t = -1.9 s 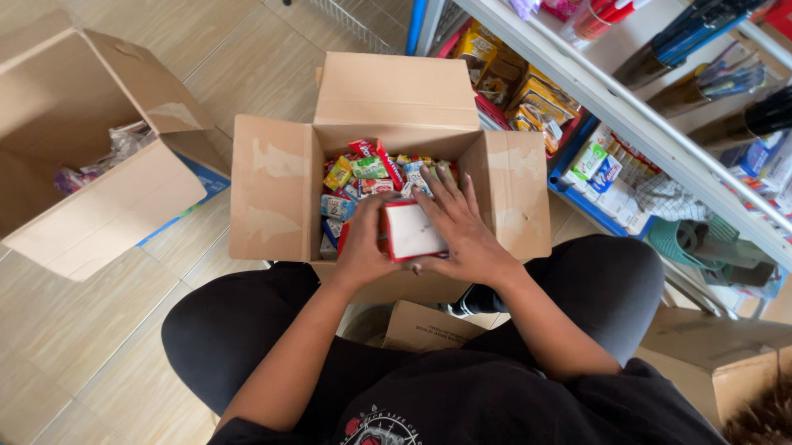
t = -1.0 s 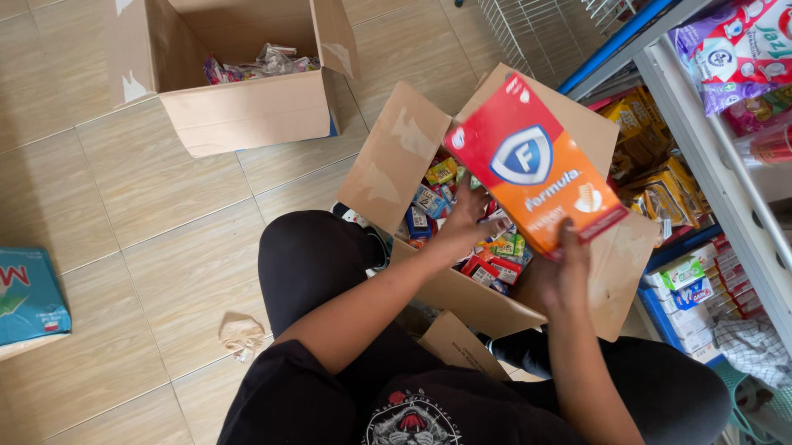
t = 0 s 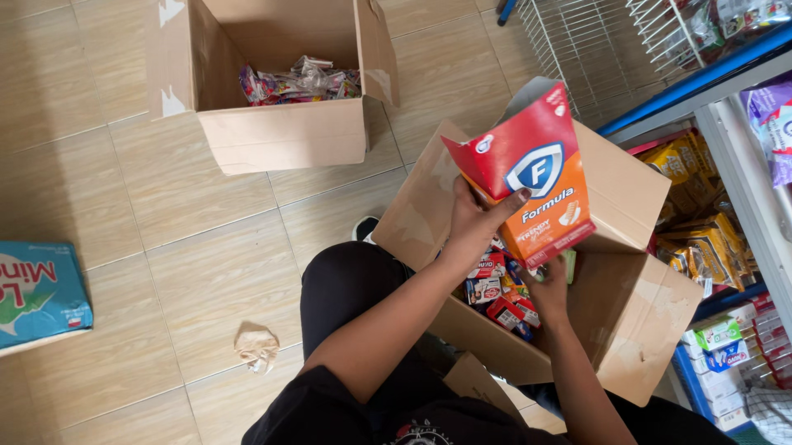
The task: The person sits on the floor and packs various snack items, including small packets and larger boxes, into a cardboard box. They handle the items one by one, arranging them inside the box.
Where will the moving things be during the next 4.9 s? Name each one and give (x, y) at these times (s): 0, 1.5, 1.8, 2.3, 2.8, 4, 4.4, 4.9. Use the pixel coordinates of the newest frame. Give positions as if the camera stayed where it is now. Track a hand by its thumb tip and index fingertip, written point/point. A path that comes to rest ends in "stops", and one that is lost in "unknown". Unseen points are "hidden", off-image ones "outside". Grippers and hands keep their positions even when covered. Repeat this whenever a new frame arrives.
red and orange Formula display box: (530, 179) (488, 125) (501, 134) (566, 232) (549, 259) (553, 304) (535, 286) (526, 267)
red and orange Formula toothbrush pack: hidden (527, 215) (499, 224) (649, 309) outside (754, 368) (663, 267) (621, 263)
red and orange Formula toothbrush pack: hidden hidden (498, 232) (629, 316) (734, 363) (732, 360) (649, 247) (580, 237)
left hand: (523, 192)/(494, 172) (489, 137)/(448, 102) (498, 150)/(462, 109) (526, 241)/(537, 176) (533, 293)/(522, 231) (526, 323)/(531, 266) (523, 307)/(523, 248) (520, 299)/(521, 242)
right hand: (520, 272)/(533, 253) (515, 209)/(505, 211) (489, 237)/(495, 226) (678, 297)/(674, 294) outside (627, 318)/(627, 309) (569, 275)/(572, 266) (552, 260)/(553, 247)

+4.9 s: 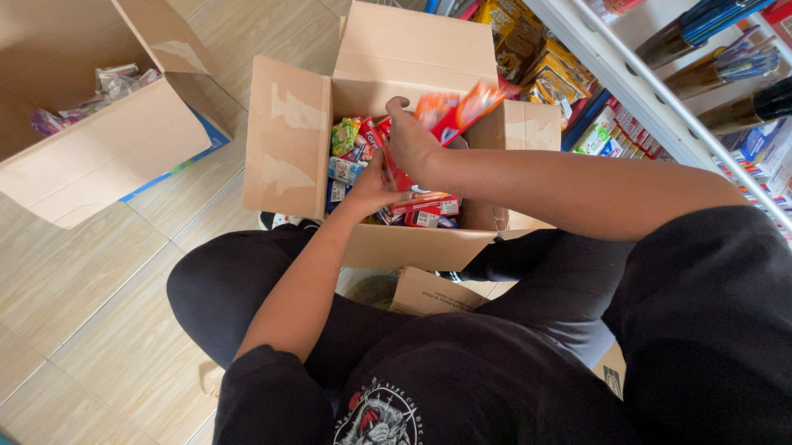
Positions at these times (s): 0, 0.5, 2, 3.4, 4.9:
red and orange Formula display box: (406, 167) (398, 135) (383, 117) (433, 138) (413, 122)
red and orange Formula toothbrush pack: (460, 117) (356, 102) hidden hidden hidden
red and orange Formula toothbrush pack: (429, 115) (361, 113) hidden hidden hidden
left hand: (413, 197)/(394, 147) (387, 161)/(357, 119) (377, 147)/(370, 128) (354, 123)/(360, 113) (304, 105)/(326, 96)
right hand: (417, 146)/(414, 135) (408, 68)/(406, 33) (490, 162)/(459, 144) (510, 150)/(542, 128) (484, 154)/(479, 134)

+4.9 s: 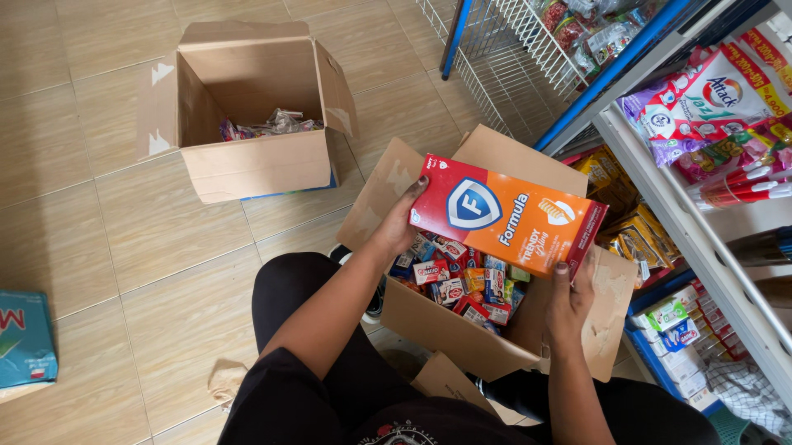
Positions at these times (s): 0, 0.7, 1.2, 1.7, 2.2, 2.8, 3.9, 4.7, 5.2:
red and orange Formula display box: (505, 218) (524, 219) (511, 232) (496, 207) (505, 246) (484, 228) (389, 277) (407, 287) (409, 266)
red and orange Formula toothbrush pack: hidden hidden (453, 217) (469, 200) (469, 283) (463, 257) (394, 298) (402, 300) (422, 273)
red and orange Formula toothbrush pack: hidden hidden (462, 210) (459, 184) (451, 250) (450, 233) (387, 277) (400, 289) (412, 253)
left hand: (421, 179)/(438, 177) (442, 192)/(453, 183) (434, 187)/(451, 165) (497, 278)/(468, 197) (483, 258)/(465, 207) (471, 255)/(469, 220) (381, 237)/(381, 230) (390, 264)/(404, 258) (394, 309)/(375, 210)
right hand: (561, 264)/(562, 246) (573, 277)/(594, 254) (565, 269)/(549, 253) (520, 256)/(500, 245) (529, 234)/(512, 225) (519, 252)/(508, 237) (429, 256)/(424, 253) (428, 314)/(440, 261) (428, 307)/(443, 256)

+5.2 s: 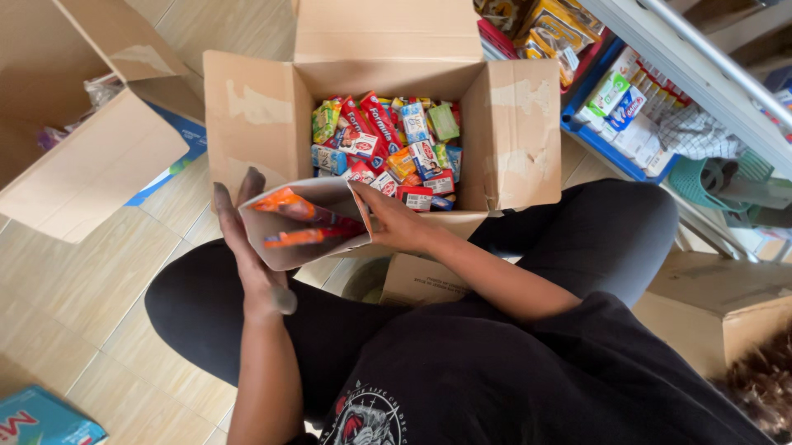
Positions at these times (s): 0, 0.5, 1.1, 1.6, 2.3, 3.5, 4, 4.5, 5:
red and orange Formula display box: (306, 222) (340, 175) (445, 163) (421, 159) (414, 188) (432, 215) (438, 141) (478, 130) (458, 100)
red and orange Formula toothbrush pack: (309, 235) (260, 136) hidden hidden hidden (382, 122) stops
red and orange Formula toothbrush pack: (301, 208) (314, 128) hidden hidden hidden hidden hidden hidden hidden
left hand: (286, 303)/(215, 191) (352, 224)/(340, 182) (421, 185)/(412, 152) (393, 185)/(383, 161) (389, 164)/(395, 164) (394, 237)/(398, 230) (437, 249)/(403, 178) (463, 200)/(456, 168) (459, 165)/(440, 142)
right hand: (361, 241)/(349, 182) (384, 225)/(398, 168) (479, 213)/(488, 164) (462, 215)/(483, 154) (439, 200)/(455, 154) (447, 279)/(470, 202) (491, 198)/(496, 159) (667, 205)/(695, 183) (733, 243)/(771, 233)

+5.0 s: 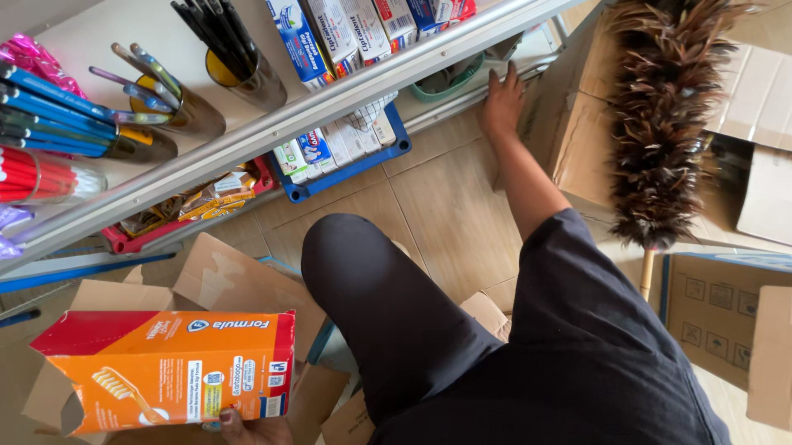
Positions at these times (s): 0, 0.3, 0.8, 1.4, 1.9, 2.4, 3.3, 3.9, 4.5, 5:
red and orange Formula display box: (171, 368) (174, 364) (166, 404) (188, 436) (240, 432) (242, 407) (260, 394) (253, 398) (248, 402) outside
green Nutrijell carton: hidden hidden (464, 131) (267, 274) (239, 320) (221, 342) outside outside outside outside
left hand: (223, 408)/(215, 378) (224, 400)/(218, 370) (245, 403)/(194, 412) (261, 426)/outside (276, 421)/(228, 435) (273, 428)/outside (277, 422)/outside (276, 420)/outside (276, 415)/outside outside
right hand: (485, 101)/(491, 69) (498, 73)/(504, 45) (481, 183)/(477, 162) (342, 327)/(323, 311) (324, 363)/(299, 349) (310, 379)/(284, 370) outside outside (271, 421)/(268, 414) outside

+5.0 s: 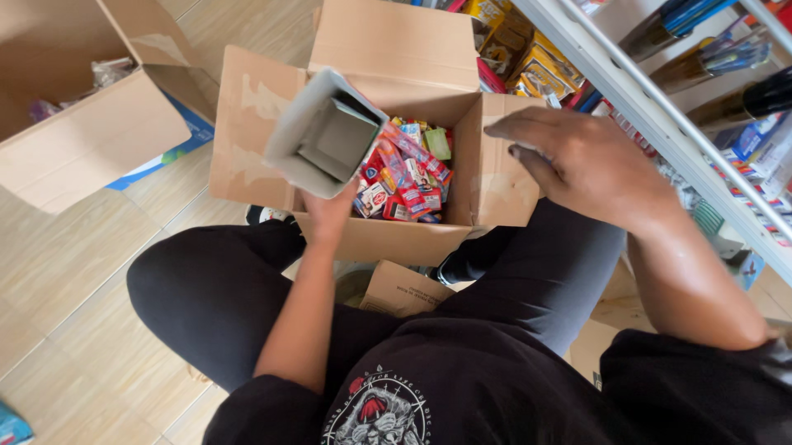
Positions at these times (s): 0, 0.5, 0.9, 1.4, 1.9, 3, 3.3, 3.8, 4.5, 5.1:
red and orange Formula display box: (327, 133) (317, 160) (330, 147) (331, 140) (335, 134) (333, 136) (341, 139) (401, 165) (414, 189) (409, 187)
red and orange Formula toothbrush pack: (408, 179) (393, 164) (414, 163) (427, 133) (439, 122) (475, 78) (488, 78) (470, 95) (529, 79) (501, 146)
green Nutrijell carton: (338, 140) (318, 157) (329, 148) (329, 147) (332, 145) hidden hidden (404, 177) (415, 194) (411, 196)
left hand: (358, 176)/(329, 157) (323, 192)/(296, 165) (336, 174)/(280, 138) (336, 179)/(274, 145) (337, 182)/(276, 148) (341, 184)/(325, 162) (329, 175)/(339, 164) (378, 225)/(341, 167) (377, 229)/(355, 170) (382, 237)/(357, 178)
right hand: (523, 155)/(502, 134) (415, 206)/(418, 183) (428, 178)/(430, 155) (460, 141)/(455, 136) (495, 152)/(483, 132) (533, 173)/(500, 138) (551, 176)/(519, 135) (537, 178)/(510, 146) (547, 196)/(513, 131) (439, 190)/(434, 171)

